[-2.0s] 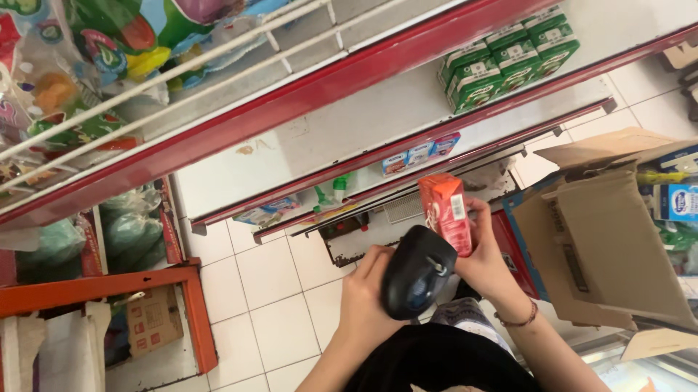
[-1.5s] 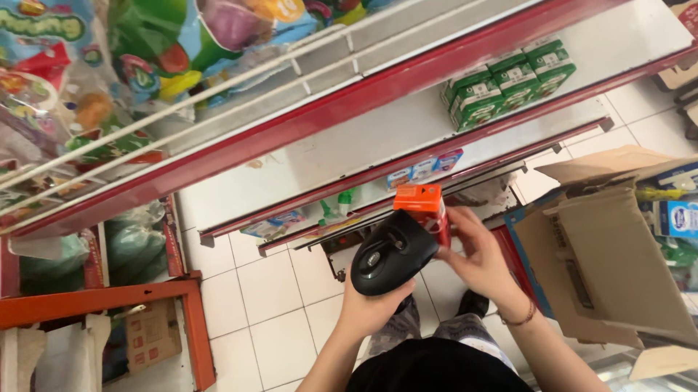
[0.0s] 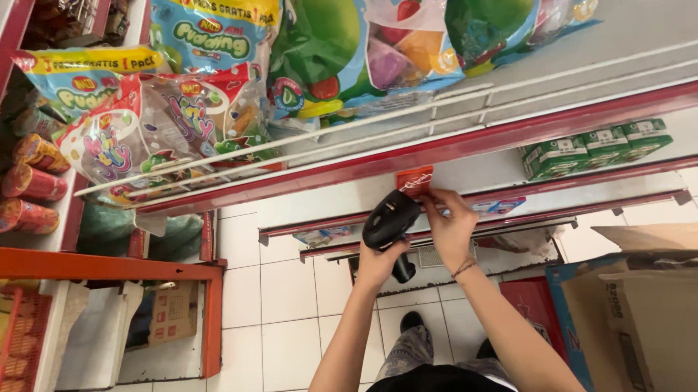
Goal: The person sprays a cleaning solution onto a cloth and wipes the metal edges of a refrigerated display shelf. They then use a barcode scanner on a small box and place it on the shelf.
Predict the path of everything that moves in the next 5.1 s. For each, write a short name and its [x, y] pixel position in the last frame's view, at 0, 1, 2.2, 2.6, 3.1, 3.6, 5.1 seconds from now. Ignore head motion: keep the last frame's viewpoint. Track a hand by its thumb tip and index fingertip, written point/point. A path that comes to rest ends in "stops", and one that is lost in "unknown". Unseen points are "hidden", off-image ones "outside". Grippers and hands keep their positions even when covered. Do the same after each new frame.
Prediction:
black barcode scanner: [392, 223] [561, 283] outside outside outside stops
red drink carton: [414, 182] [393, 165] hidden hidden hidden hidden hidden
left hand: [406, 245]/[401, 226] [554, 308]/[551, 300] outside outside outside outside outside
right hand: [427, 197]/[429, 189] [606, 297]/[625, 288] outside outside outside outside outside

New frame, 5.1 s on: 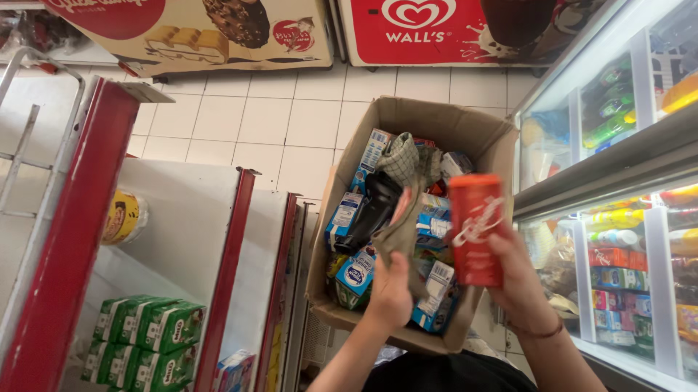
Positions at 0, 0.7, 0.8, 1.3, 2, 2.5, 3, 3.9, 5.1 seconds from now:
red drink carton: [477, 230] [468, 250] [446, 267] [524, 225] [540, 225] [518, 217] [472, 254] [473, 241] [497, 247]
olive-brown cloth: [399, 240] [402, 251] [405, 236] [486, 286] [398, 273] stops
grey-green checked cloth: [404, 160] [404, 160] [404, 160] [404, 160] [419, 156] [537, 248] [452, 229] [447, 232] [460, 241]
left hand: [395, 246]/[407, 214] [390, 256]/[403, 229] [422, 254]/[403, 209] [479, 323]/[497, 289] [409, 168]/[390, 163] [526, 306]/[529, 248] [450, 238]/[433, 203] [445, 266]/[443, 226] [476, 259]/[466, 230]
right hand: [491, 236]/[474, 209] [488, 242]/[472, 215] [454, 256]/[441, 231] [545, 242]/[507, 204] [578, 233]/[515, 211] [517, 245]/[518, 201] [486, 257]/[476, 217] [483, 246]/[468, 212] [469, 289]/[462, 234]

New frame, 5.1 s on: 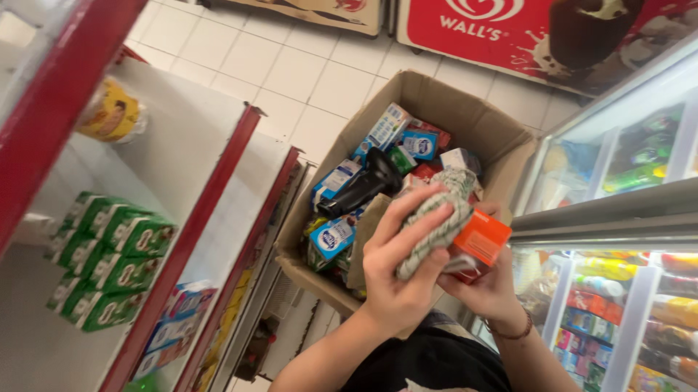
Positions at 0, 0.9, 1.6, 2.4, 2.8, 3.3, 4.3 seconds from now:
black barcode scanner: [365, 183] [391, 171] [346, 190] [331, 359] outside outside outside
red drink carton: [477, 245] [497, 178] [458, 193] [387, 257] [327, 289] [194, 383] outside
grey-green checked cloth: [438, 218] [447, 152] stops
left hand: [450, 244]/[449, 210] [388, 195]/[371, 172] [353, 227]/[354, 208] [364, 380]/[331, 333] outside outside outside
right hand: [435, 278]/[446, 224] [504, 189]/[495, 157] [479, 182]/[443, 169] [409, 227]/[371, 220] [356, 259]/[334, 271] outside/[222, 352] outside

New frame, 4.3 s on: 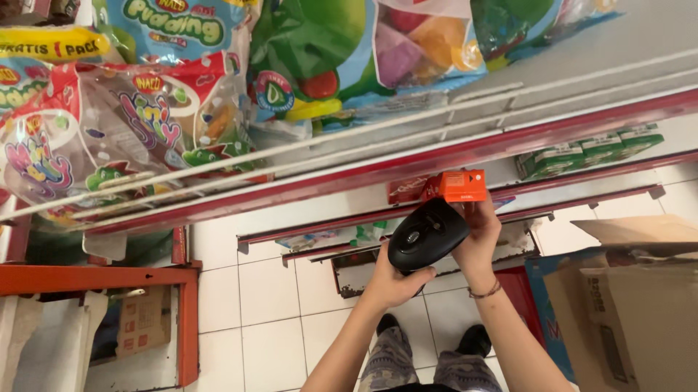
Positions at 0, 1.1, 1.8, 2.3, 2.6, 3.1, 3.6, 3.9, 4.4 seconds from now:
black barcode scanner: [426, 235] [369, 218] [416, 251] [642, 284] outside outside outside outside [692, 273]
red drink carton: [458, 188] [432, 175] [410, 162] [410, 162] [410, 162] [410, 162] hidden hidden hidden
left hand: [432, 274]/[427, 249] [382, 246]/[375, 222] [435, 277]/[430, 255] [652, 328]/[652, 310] outside outside outside outside [662, 301]/[688, 271]
right hand: [448, 207]/[465, 181] [434, 185]/[442, 174] [467, 217]/[480, 203] outside outside outside outside outside outside

